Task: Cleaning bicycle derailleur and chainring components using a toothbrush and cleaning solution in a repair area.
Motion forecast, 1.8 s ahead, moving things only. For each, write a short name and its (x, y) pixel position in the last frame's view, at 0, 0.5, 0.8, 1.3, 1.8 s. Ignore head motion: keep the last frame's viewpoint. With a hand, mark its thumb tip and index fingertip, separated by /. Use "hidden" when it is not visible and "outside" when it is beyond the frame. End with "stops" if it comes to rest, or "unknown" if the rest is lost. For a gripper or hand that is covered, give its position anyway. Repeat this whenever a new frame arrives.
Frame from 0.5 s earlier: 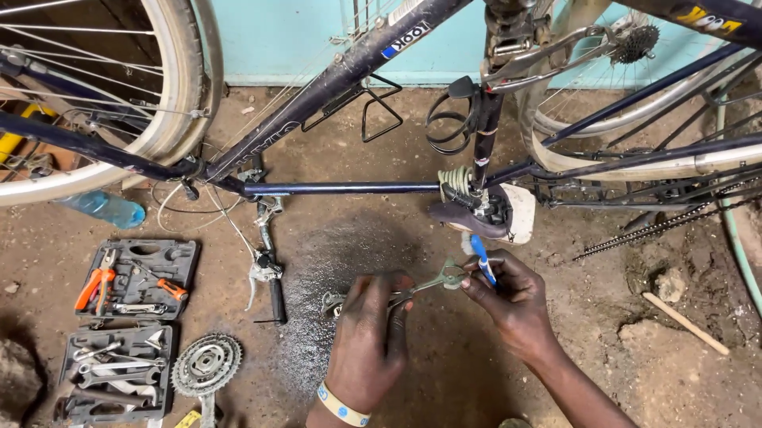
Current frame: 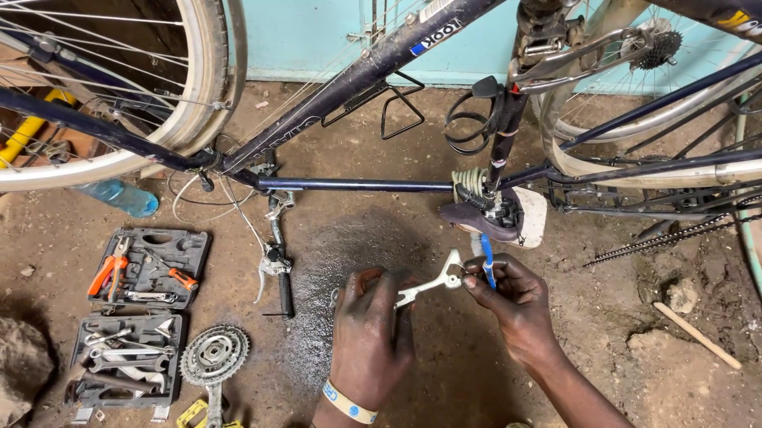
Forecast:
blue and white toothbrush: (487, 258) (445, 265) (463, 244) (455, 247) (453, 286)
silver derailleur cage plate: (429, 285) (408, 296) (393, 282) (326, 286) (213, 331)
left hand: (403, 311)/(409, 274) (388, 301)/(386, 296) (364, 303)/(364, 298) (294, 306)/(296, 300) (175, 348)/(174, 345)
right hand: (471, 284)/(475, 267) (458, 284)/(462, 264) (476, 258)/(481, 258) (469, 256)/(475, 254) (468, 290)/(473, 295)

